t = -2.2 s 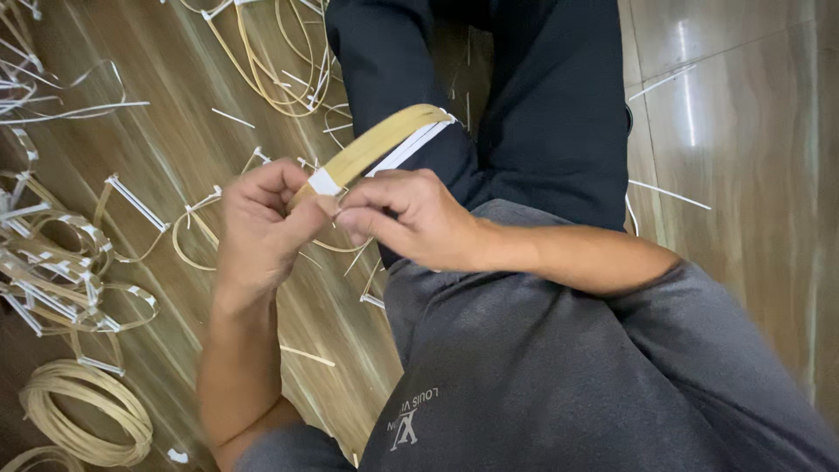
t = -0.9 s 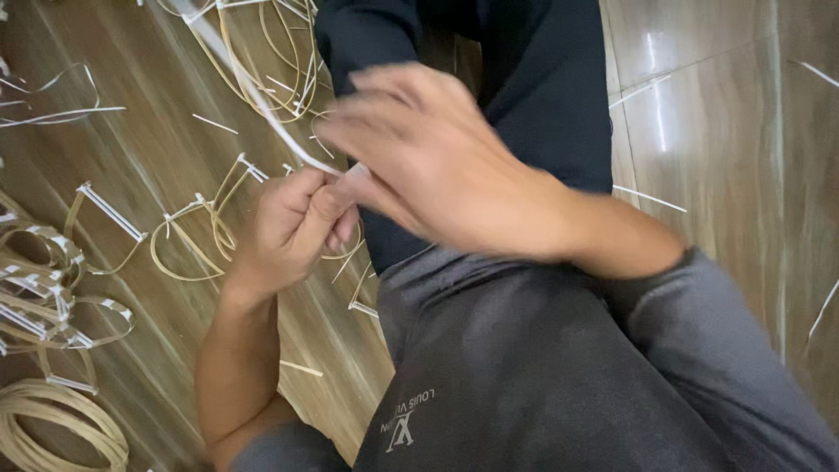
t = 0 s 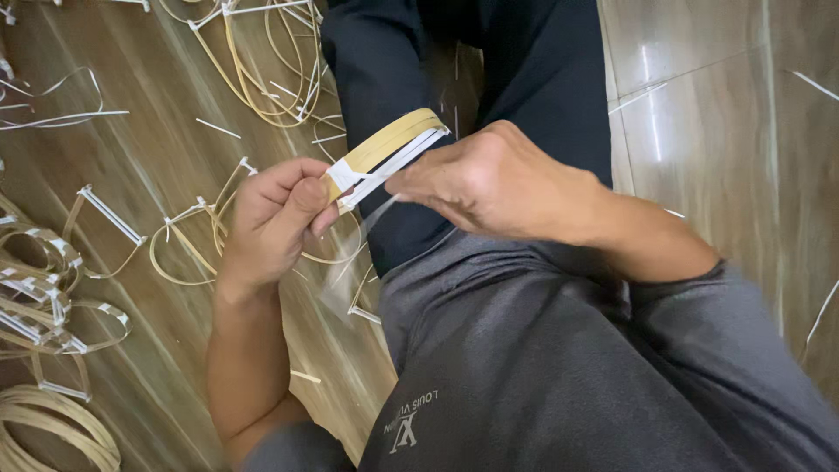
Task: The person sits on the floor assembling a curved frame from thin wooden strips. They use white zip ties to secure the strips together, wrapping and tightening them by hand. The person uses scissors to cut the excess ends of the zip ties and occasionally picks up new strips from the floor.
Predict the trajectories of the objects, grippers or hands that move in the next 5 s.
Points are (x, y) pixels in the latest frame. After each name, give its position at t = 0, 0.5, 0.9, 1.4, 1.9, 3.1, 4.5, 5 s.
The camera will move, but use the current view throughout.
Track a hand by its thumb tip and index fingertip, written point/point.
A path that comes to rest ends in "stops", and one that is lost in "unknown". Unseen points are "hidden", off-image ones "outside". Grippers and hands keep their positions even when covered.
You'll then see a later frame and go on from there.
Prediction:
curved wooden frame with white crossbars: (383, 155) (386, 158) (383, 148) (382, 167) (366, 173) (394, 146) (395, 181) (394, 184)
white binding strip: (367, 226) (375, 275) (439, 177) (395, 198) hidden (372, 239) (351, 182) (295, 116)
left hand: (319, 179)/(344, 179) (383, 181)/(362, 160) (367, 169)/(347, 153) (383, 170)/(356, 156) (385, 184)/(344, 134) (341, 169)/(351, 186) (382, 201)/(364, 182) (377, 204)/(358, 192)
right hand: (410, 203)/(395, 185) (386, 199)/(387, 195) (435, 261)/(407, 237) (352, 140)/(340, 120) (357, 218)/(341, 127) (361, 257)/(352, 258) (347, 139)/(339, 110) (332, 162)/(292, 85)

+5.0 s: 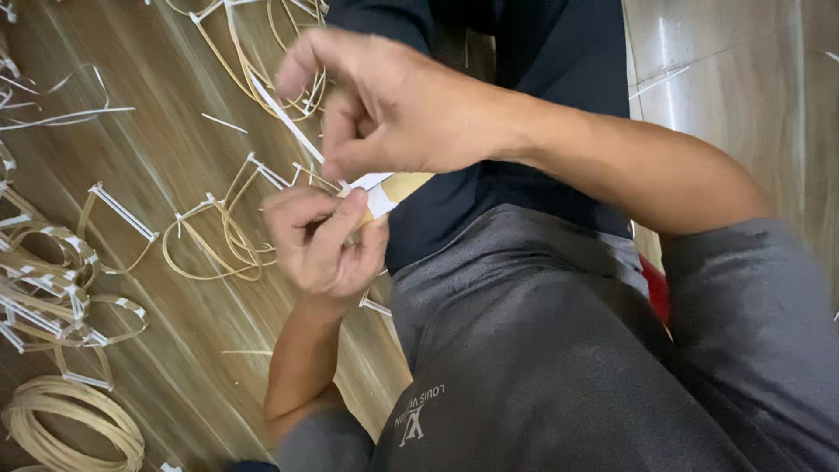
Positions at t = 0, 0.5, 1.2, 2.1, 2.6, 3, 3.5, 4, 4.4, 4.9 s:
curved wooden frame with white crossbars: (393, 190) (375, 189) (347, 209) (386, 171) (386, 171) (387, 171) stops
white binding strip: (291, 127) (389, 216) (400, 232) (365, 223) (397, 193) (395, 183) (401, 198) (399, 193) (404, 195) (407, 200)
left hand: (377, 210)/(357, 199) (364, 212)/(337, 194) (362, 199)/(336, 184) (372, 193)/(345, 180) (374, 192)/(348, 178) (376, 190)/(351, 178) (379, 191)/(354, 179) (383, 193)/(357, 179) stops
right hand: (329, 171)/(287, 96) (415, 226)/(388, 174) (373, 222)/(352, 186) (406, 231)/(387, 220) (409, 193)/(403, 178) (396, 197)/(417, 156) (403, 199)/(402, 181) (395, 195)/(406, 174) (405, 202)/(429, 161) (404, 201)/(424, 164)

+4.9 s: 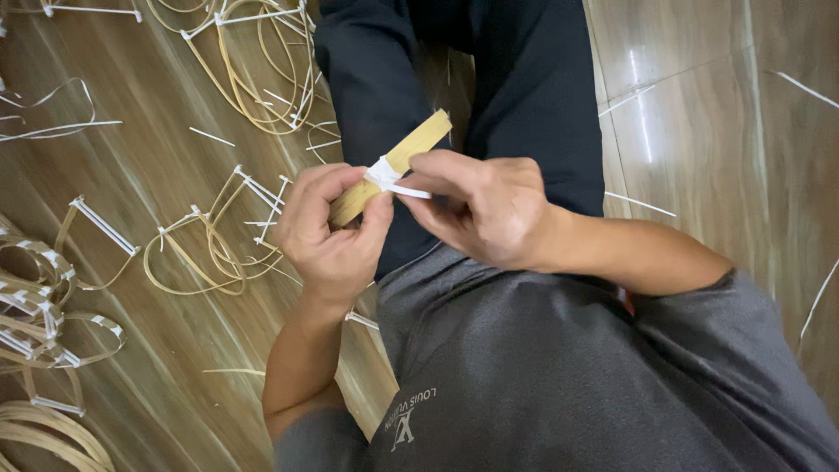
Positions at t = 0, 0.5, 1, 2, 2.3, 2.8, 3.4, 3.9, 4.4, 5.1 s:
curved wooden frame with white crossbars: (389, 167) (390, 171) (391, 181) (399, 213) (394, 212) (391, 212) (399, 191) (403, 189) (319, 159) (333, 270)
white binding strip: (406, 191) (405, 197) (392, 179) (372, 131) (355, 136) (450, 219) (422, 231) (425, 228) (428, 186) (431, 143)
left hand: (381, 188)/(358, 173) (383, 192)/(358, 178) (391, 197)/(368, 178) (369, 228)/(355, 212) (368, 224)/(368, 217) (362, 221)/(359, 206) (355, 212)/(357, 195) (393, 204)/(375, 183) (190, 168)/(196, 165) (387, 169)/(401, 152)
right hand: (402, 193)/(423, 154) (404, 201)/(418, 162) (400, 185)/(407, 144) (417, 45)/(428, 37) (386, 195)/(357, 97) (408, 224)/(399, 170) (407, 223)/(402, 203) (410, 212)/(419, 198) (476, 226)/(472, 166) (416, 148)/(388, 112)

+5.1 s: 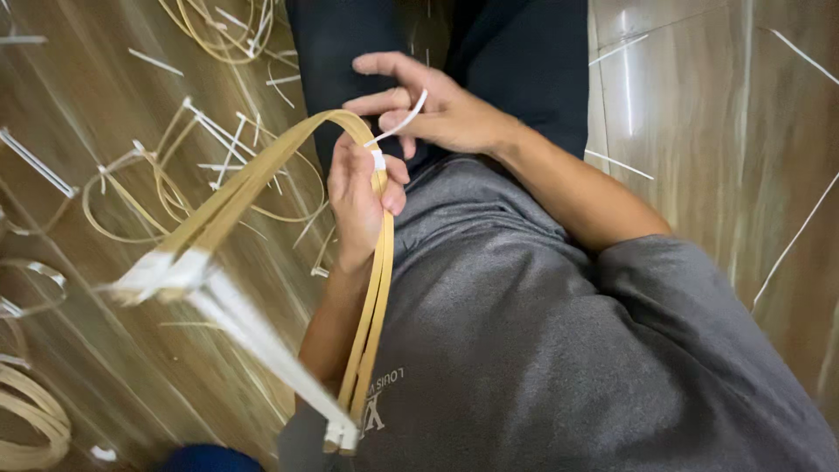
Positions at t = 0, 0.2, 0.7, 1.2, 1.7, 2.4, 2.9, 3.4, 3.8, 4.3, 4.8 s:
curved wooden frame with white crossbars: (282, 249) (295, 270) (297, 270) (292, 264) (294, 260) (294, 260) (292, 258) (298, 257) stops
white binding strip: (404, 121) (415, 135) (418, 146) (388, 153) (376, 150) (391, 164) (402, 166) (397, 162) (396, 165) (406, 166) (405, 164)
left hand: (352, 144)/(370, 126) (364, 150)/(376, 124) (385, 164)/(365, 132) (382, 158)/(384, 153) (373, 166)/(366, 160) (373, 158)/(377, 151) (390, 170)/(394, 156) (386, 155)/(391, 144) (391, 162)/(392, 149) stops
right hand: (383, 127)/(357, 79) (385, 150)/(364, 136) (398, 157)/(402, 139) (398, 157)/(402, 132) (400, 155)/(406, 133) (402, 156)/(411, 135) (400, 155)/(408, 134) (404, 156)/(414, 137) stops

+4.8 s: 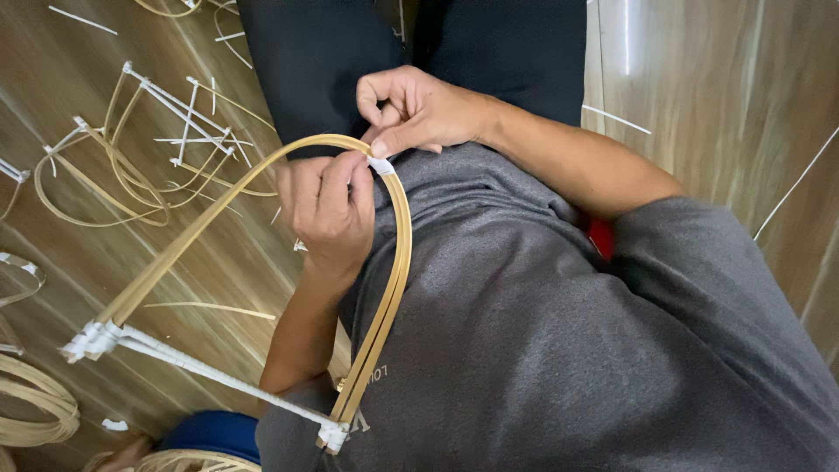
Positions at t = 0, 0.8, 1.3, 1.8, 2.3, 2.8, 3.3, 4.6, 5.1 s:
curved wooden frame with white crossbars: (269, 273) (270, 273) (268, 272) (265, 269) (273, 270) (277, 270) (281, 270) (414, 194) (407, 202)
white binding strip: (375, 161) (362, 166) (368, 161) (388, 182) (389, 171) (391, 170) (393, 169) (364, 171) (370, 171)
left hand: (358, 156)/(357, 152) (361, 171)/(355, 157) (362, 159)/(356, 148) (361, 161)/(364, 148) (394, 199)/(401, 187) (398, 199)/(402, 188) (400, 208)/(409, 196) (357, 188)/(353, 182) (351, 179)/(363, 189)
right hand: (374, 152)/(385, 126) (377, 151)/(389, 127) (377, 153)/(393, 127) (378, 152)/(394, 126) (380, 146)/(400, 120) (381, 151)/(399, 120) (381, 151)/(366, 127) (361, 151)/(337, 134) (358, 158)/(348, 143)

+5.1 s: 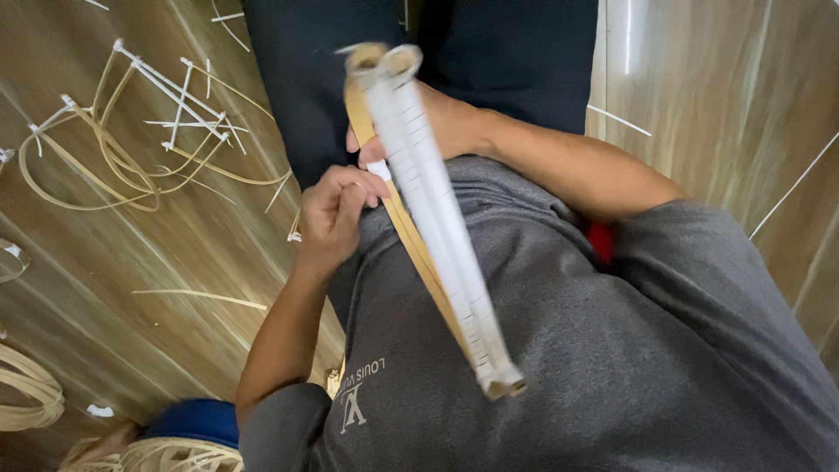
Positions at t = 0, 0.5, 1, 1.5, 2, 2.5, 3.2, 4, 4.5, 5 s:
curved wooden frame with white crossbars: (413, 203) (416, 214) (408, 232) (391, 240) (412, 228) (469, 200) (436, 223) (435, 212) (448, 206) (459, 196)
white binding strip: (376, 173) (356, 186) (370, 198) (354, 184) (338, 171) (401, 168) (385, 154) (387, 163) (364, 148) (370, 160)
left hand: (358, 181)/(369, 190) (331, 171)/(339, 187) (293, 191)/(298, 179) (387, 191)/(374, 179) (351, 165)/(350, 165) (325, 171)/(323, 165) (392, 182)/(376, 167) (376, 159)/(394, 156) (370, 148)/(373, 158) (354, 163)/(359, 169)
right hand: (364, 160)/(354, 146) (354, 147)/(350, 136) (360, 151)/(357, 137) (365, 128)/(363, 128) (366, 141)/(367, 127) (390, 108)/(387, 100) (370, 130)/(369, 117) (373, 130)/(376, 122) (375, 127)/(370, 115) (375, 122)/(373, 115)

